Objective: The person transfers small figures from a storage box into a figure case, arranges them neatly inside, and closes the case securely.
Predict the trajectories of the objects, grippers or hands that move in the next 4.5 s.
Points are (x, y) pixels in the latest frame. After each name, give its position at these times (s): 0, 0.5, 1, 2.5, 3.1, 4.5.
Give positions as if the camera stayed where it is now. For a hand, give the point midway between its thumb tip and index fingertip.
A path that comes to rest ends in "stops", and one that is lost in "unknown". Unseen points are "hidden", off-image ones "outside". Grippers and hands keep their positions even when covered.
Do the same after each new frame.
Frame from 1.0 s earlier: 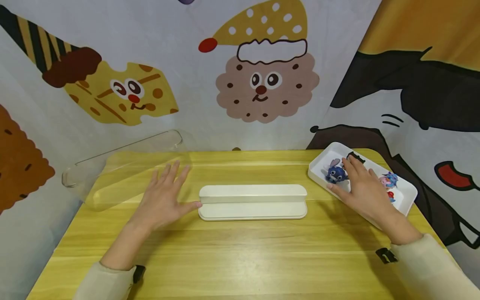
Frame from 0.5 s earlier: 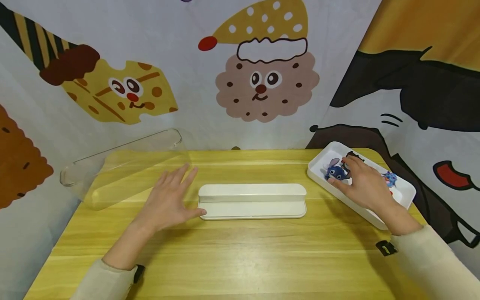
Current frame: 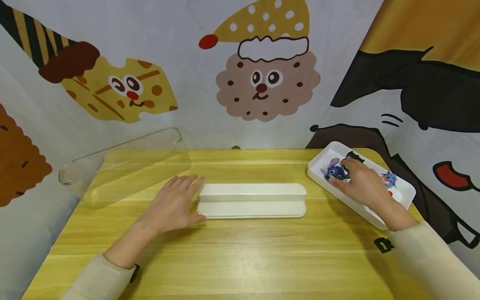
blue Stitch figure with big ears: (336, 172) (336, 172) (334, 171) (342, 163) (333, 163) (289, 170)
right hand: (340, 172) (336, 173) (337, 174) (343, 164) (335, 165) (290, 172)

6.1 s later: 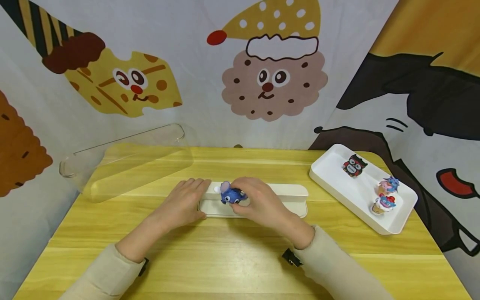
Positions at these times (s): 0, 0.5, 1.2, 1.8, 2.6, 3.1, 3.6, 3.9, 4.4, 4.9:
blue Stitch figure with big ears: (232, 196) (222, 200) stops
right hand: (231, 198) (221, 202) (218, 205) (218, 205) (235, 185) (272, 173) (321, 166) (346, 169) (380, 182) (383, 198)

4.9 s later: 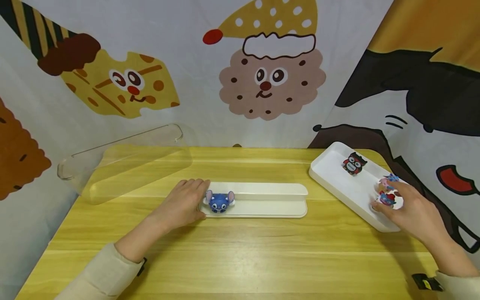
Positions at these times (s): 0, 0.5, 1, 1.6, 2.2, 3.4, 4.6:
white cupcake figure with red cherry top: (385, 201) (384, 201) (385, 199) (387, 189) (381, 185) (335, 174) (287, 183)
right hand: (383, 196) (381, 201) (385, 200) (390, 191) (381, 187) (335, 176) (286, 186)

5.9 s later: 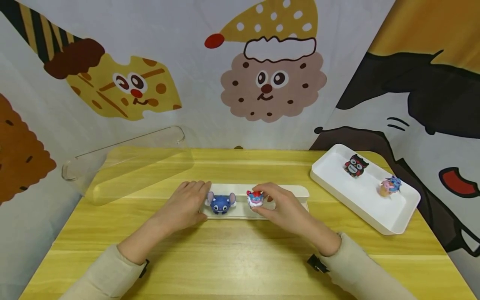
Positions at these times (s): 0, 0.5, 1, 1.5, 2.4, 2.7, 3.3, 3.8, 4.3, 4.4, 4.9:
right hand: (254, 202) (249, 204) (247, 205) (247, 204) (271, 189) (286, 181) (332, 162) (349, 156) (353, 158) (353, 158) (356, 163)

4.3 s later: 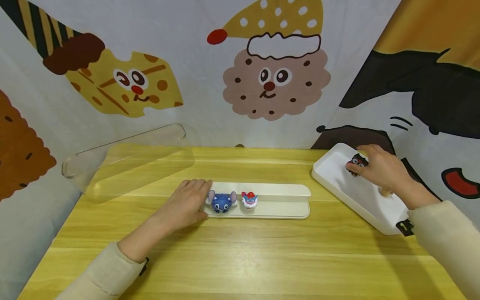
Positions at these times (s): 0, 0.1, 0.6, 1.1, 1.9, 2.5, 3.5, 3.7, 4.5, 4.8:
black and red owl-like figure: (357, 164) (358, 163) (356, 163) (355, 164) (356, 158) (350, 159) (331, 170) (327, 171) (299, 184) (293, 188)
right hand: (356, 157) (356, 157) (358, 163) (361, 161) (361, 154) (358, 154) (335, 167) (331, 170) (302, 183) (296, 187)

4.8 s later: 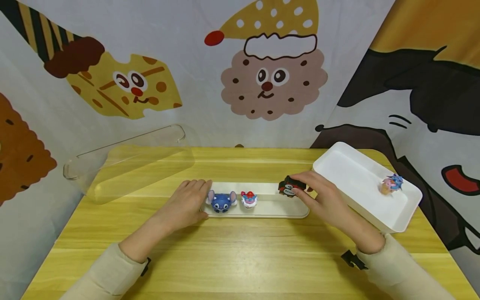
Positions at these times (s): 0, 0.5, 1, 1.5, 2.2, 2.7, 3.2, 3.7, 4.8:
black and red owl-like figure: (291, 187) (280, 195) (273, 200) stops
right hand: (294, 186) (282, 194) (274, 200) (272, 202) (273, 201) (292, 191) (326, 177) (365, 165) (393, 177)

